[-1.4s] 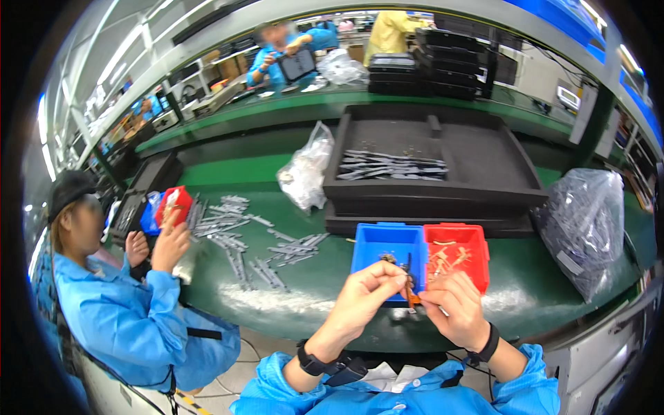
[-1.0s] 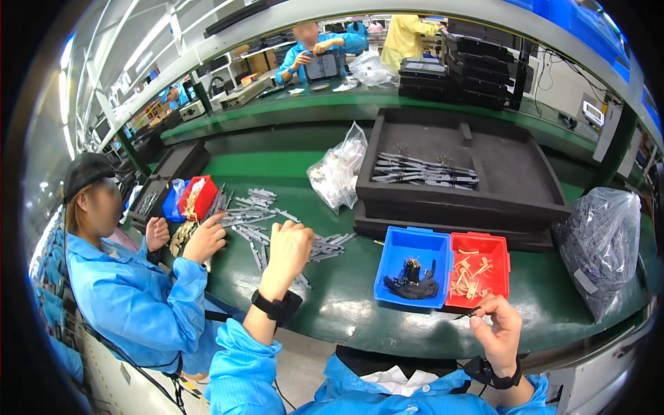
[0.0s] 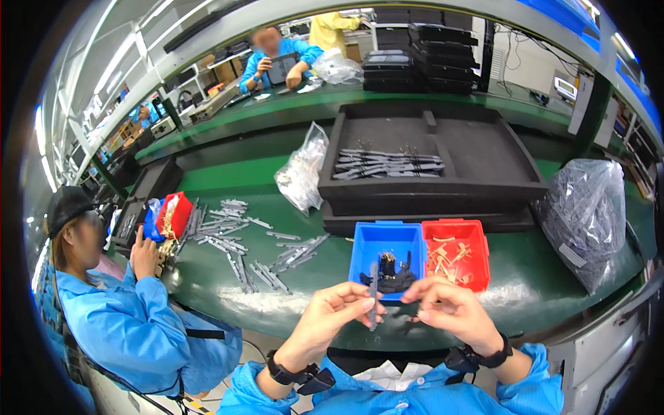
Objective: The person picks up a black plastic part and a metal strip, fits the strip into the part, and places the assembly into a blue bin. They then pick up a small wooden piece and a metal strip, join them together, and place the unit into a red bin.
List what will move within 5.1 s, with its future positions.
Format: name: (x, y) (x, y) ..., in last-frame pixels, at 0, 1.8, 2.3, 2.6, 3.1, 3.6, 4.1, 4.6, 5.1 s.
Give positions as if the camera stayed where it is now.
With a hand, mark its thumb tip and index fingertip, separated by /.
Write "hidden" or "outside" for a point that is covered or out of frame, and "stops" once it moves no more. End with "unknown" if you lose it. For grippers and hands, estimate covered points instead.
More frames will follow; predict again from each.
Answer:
gray plastic bar: (373, 296) (401, 298) (399, 298) (397, 297) (398, 296) stops
black flexible strip with wire: (413, 304) (407, 299) (404, 299) (402, 297) (404, 297) (399, 299) (399, 299) (402, 298) hidden
right hand: (419, 316)/(425, 315) (411, 305)/(416, 308) (408, 305)/(413, 307) (406, 301)/(414, 303) (401, 306)/(414, 301) (400, 321)/(413, 299) (410, 300)/(390, 305) (410, 313)/(399, 309) (408, 313)/(400, 310)

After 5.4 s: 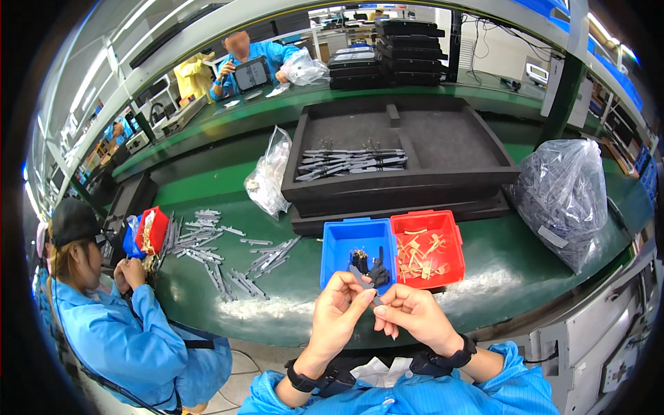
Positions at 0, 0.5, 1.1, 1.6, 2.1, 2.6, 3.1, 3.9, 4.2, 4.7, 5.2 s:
gray plastic bar: (365, 287) (362, 281) (371, 274) (370, 277) (370, 276) (372, 276) (372, 276) (372, 271) (373, 200) hidden hidden
left hand: (371, 294)/(362, 282) (371, 281)/(359, 279) (364, 287)/(370, 282) (370, 295)/(371, 290) (371, 294)/(370, 291) (371, 289)/(372, 288) (371, 288)/(371, 288) (376, 286)/(371, 286) (361, 289)/(351, 269) (316, 277)/(312, 269) (345, 285)/(350, 280)
right hand: (380, 310)/(376, 311) (377, 303)/(376, 302) (388, 290)/(381, 294) (385, 297)/(380, 302) (386, 296)/(380, 299) (389, 292)/(384, 296) unknown

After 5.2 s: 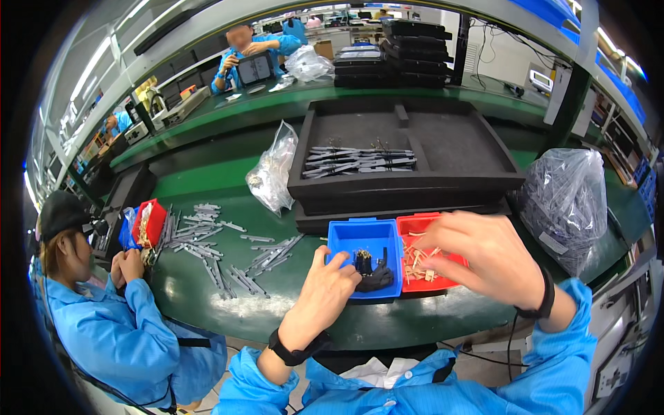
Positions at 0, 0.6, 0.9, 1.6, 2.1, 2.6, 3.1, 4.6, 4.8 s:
black flexible strip with wire: hidden (365, 275) (384, 275) (370, 259) (417, 270) (425, 273) (409, 285) (380, 278) (381, 280)
small tan backing piece: hidden hidden hidden hidden (419, 273) (431, 274) (433, 271) (432, 270) hidden
left hand: (349, 284)/(354, 279) (360, 268)/(358, 267) (380, 281)/(379, 279) (361, 261)/(359, 256) (412, 253)/(410, 248) (425, 264)/(424, 255) (407, 273)/(405, 271) (373, 261)/(378, 261) (373, 265)/(378, 267)
right hand: (429, 264)/(433, 249) (402, 285)/(400, 275) (391, 277)/(390, 273) (375, 262)/(380, 257) (430, 284)/(432, 276) (441, 264)/(444, 261) (426, 276)/(427, 263) (434, 284)/(431, 272) (420, 276)/(418, 251)

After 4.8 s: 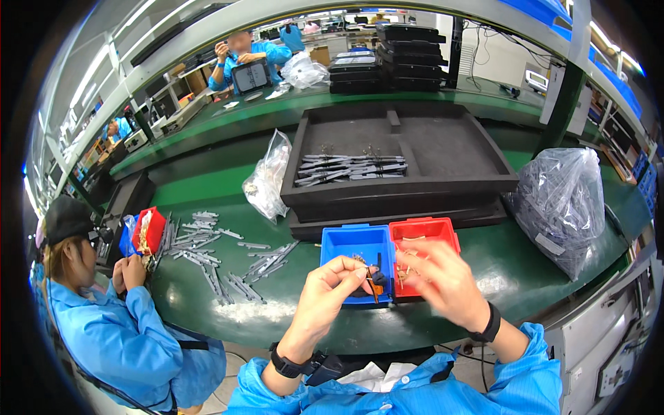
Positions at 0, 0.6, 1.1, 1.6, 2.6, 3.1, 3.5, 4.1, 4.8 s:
gray plastic bar: hidden (229, 284) (233, 285) (265, 298) (367, 325) (376, 319) (380, 319) stops
black flexible strip with wire: (372, 286) (404, 313) (410, 302) (412, 304) (365, 302) (389, 326) (385, 320) stops
left hand: (364, 271)/(369, 273) (284, 284)/(286, 283) (255, 304)/(260, 291) (243, 300)/(244, 293) (363, 322)/(371, 316) (370, 324)/(376, 323) stops
right hand: (411, 281)/(408, 258) (413, 313)/(416, 309) (419, 305)/(423, 300) (419, 309)/(422, 305) (381, 300)/(377, 299) (396, 326)/(399, 327) (391, 329)/(396, 330) stops

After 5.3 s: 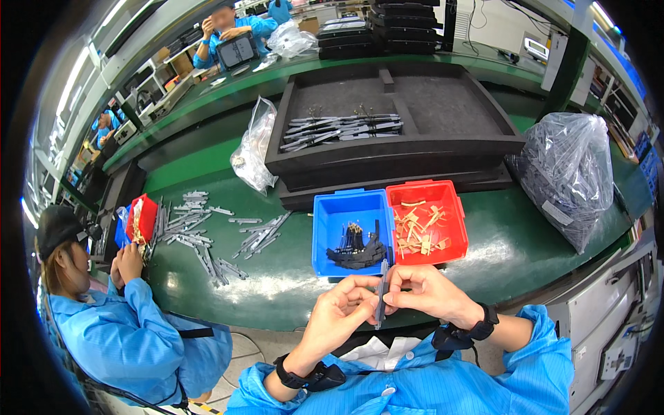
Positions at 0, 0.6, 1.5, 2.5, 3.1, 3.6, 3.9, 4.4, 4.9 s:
gray plastic bar: (382, 294) (377, 292) (350, 278) (355, 276) (354, 271) (359, 278) (364, 258) stops
black flexible strip with wire: (386, 292) (380, 294) (353, 286) (365, 288) hidden hidden hidden hidden hidden
left hand: (375, 298)/(379, 293) (378, 284)/(380, 286) (346, 270)/(349, 271) (363, 271)/(366, 273) (367, 277)/(356, 267) (358, 274)/(358, 260) (362, 278)/(364, 265) (361, 281)/(362, 275) (365, 279)/(364, 275)
right hand: (387, 298)/(395, 301) (381, 299)/(391, 297) (386, 298)/(394, 264) (374, 298)/(362, 292) (371, 292)/(370, 294) (379, 284)/(363, 290) (382, 277)/(373, 276) (380, 282)/(374, 281) (380, 283)/(376, 281)

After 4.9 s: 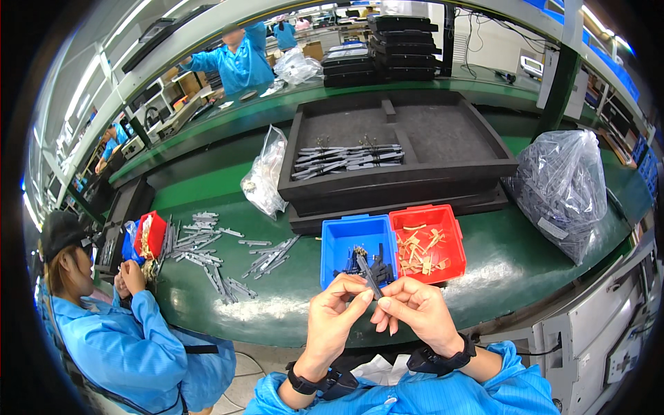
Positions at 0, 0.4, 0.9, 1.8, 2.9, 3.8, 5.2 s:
gray plastic bar: (369, 278) (371, 278) (369, 273) (319, 137) hidden hidden hidden
black flexible strip with wire: hidden hidden hidden hidden (386, 275) (407, 284) (422, 274)
left hand: (370, 296)/(369, 293) (371, 294)/(370, 291) (372, 289)/(368, 284) (330, 286)/(330, 281) (384, 285)/(378, 281) (399, 289)/(402, 281) (415, 269)/(415, 257)
right hand: (384, 300)/(380, 298) (385, 300)/(379, 297) (384, 297)/(380, 294) (328, 130)/(330, 128) (432, 294)/(424, 287) (412, 288)/(415, 282) (434, 268)/(435, 264)

